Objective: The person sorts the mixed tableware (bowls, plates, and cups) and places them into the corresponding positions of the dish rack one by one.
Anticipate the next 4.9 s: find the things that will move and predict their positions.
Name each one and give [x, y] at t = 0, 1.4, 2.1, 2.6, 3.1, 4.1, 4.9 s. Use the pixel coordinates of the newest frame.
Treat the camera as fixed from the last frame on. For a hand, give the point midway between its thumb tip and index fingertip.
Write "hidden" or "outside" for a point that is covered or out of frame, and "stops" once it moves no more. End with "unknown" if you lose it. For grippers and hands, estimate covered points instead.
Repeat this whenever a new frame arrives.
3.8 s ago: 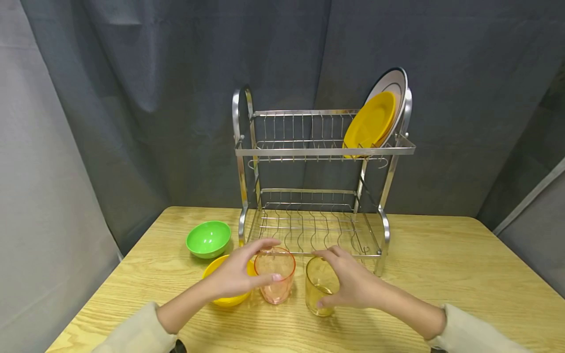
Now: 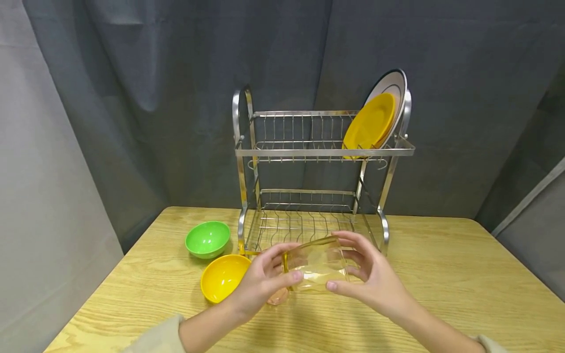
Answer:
translucent yellow cup: [315, 263] [315, 264] [314, 258] [311, 252] [303, 239] [289, 223] [280, 215]
left hand: [315, 256] [313, 251] [313, 246] [310, 240] [303, 228] [297, 211] [293, 206]
right hand: [341, 255] [339, 258] [341, 254] [356, 240] [372, 229] [391, 215] [400, 195]

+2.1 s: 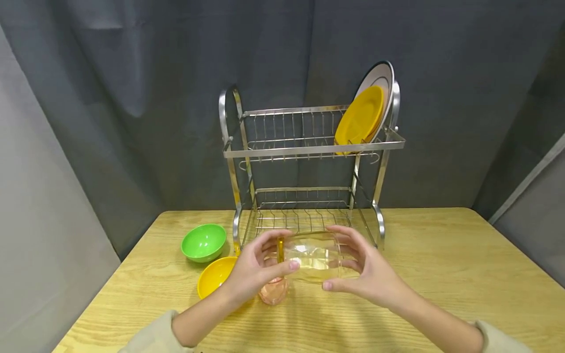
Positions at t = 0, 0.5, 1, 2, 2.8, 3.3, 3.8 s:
translucent yellow cup: [310, 257] [307, 251] [297, 238] [283, 223] [275, 214] [275, 212] [281, 209]
left hand: [308, 245] [305, 239] [297, 227] [291, 210] [287, 205] [287, 203] [293, 199]
right hand: [336, 251] [351, 236] [366, 224] [384, 209] [393, 188] [392, 185] [388, 182]

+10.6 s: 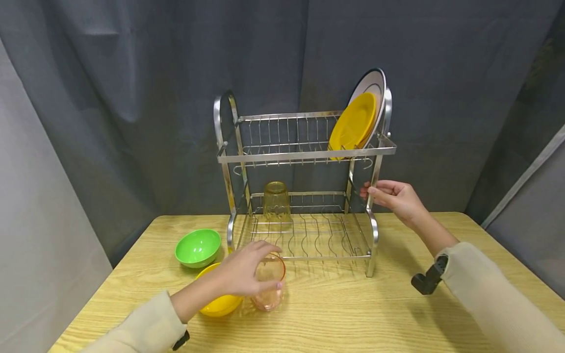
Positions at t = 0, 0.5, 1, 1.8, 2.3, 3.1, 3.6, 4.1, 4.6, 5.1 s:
translucent pink cup: [267, 282] [267, 282] [268, 281] [269, 279] [271, 270] [275, 269] stops
right hand: [376, 189] [376, 188] [376, 188] [376, 189] [380, 191] [391, 210] [361, 234] [343, 252] [334, 258] [327, 264]

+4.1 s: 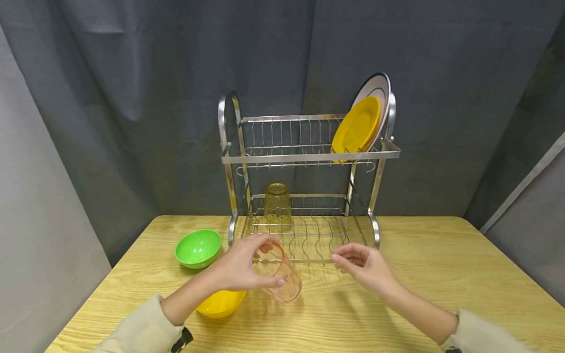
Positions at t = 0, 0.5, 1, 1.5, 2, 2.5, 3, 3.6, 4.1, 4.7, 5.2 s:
translucent pink cup: [278, 272] [278, 274] [280, 273] [283, 274] [284, 273] [285, 268] [291, 261] [294, 257] [299, 251] [298, 251] [302, 247]
left hand: [294, 259] [293, 260] [295, 260] [298, 260] [298, 258] [297, 252] [295, 245] [295, 246] [297, 240] [290, 240] [274, 229]
right hand: [344, 254] [336, 260] [328, 266] [324, 272] [320, 272] [319, 266] [318, 252] [321, 246] [324, 242] [324, 238] [327, 234]

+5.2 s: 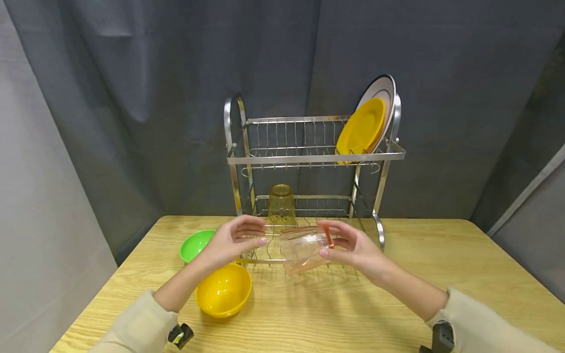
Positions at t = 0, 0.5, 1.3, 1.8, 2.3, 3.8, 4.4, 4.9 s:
translucent pink cup: [306, 248] [313, 250] [315, 251] [315, 253] [314, 253] [325, 221] [328, 216] [331, 212]
left hand: [278, 230] [265, 217] [245, 201] [247, 196] [253, 194] stops
right hand: [331, 235] [337, 237] [340, 239] [339, 239] [338, 239] [343, 209] [345, 204] [347, 198]

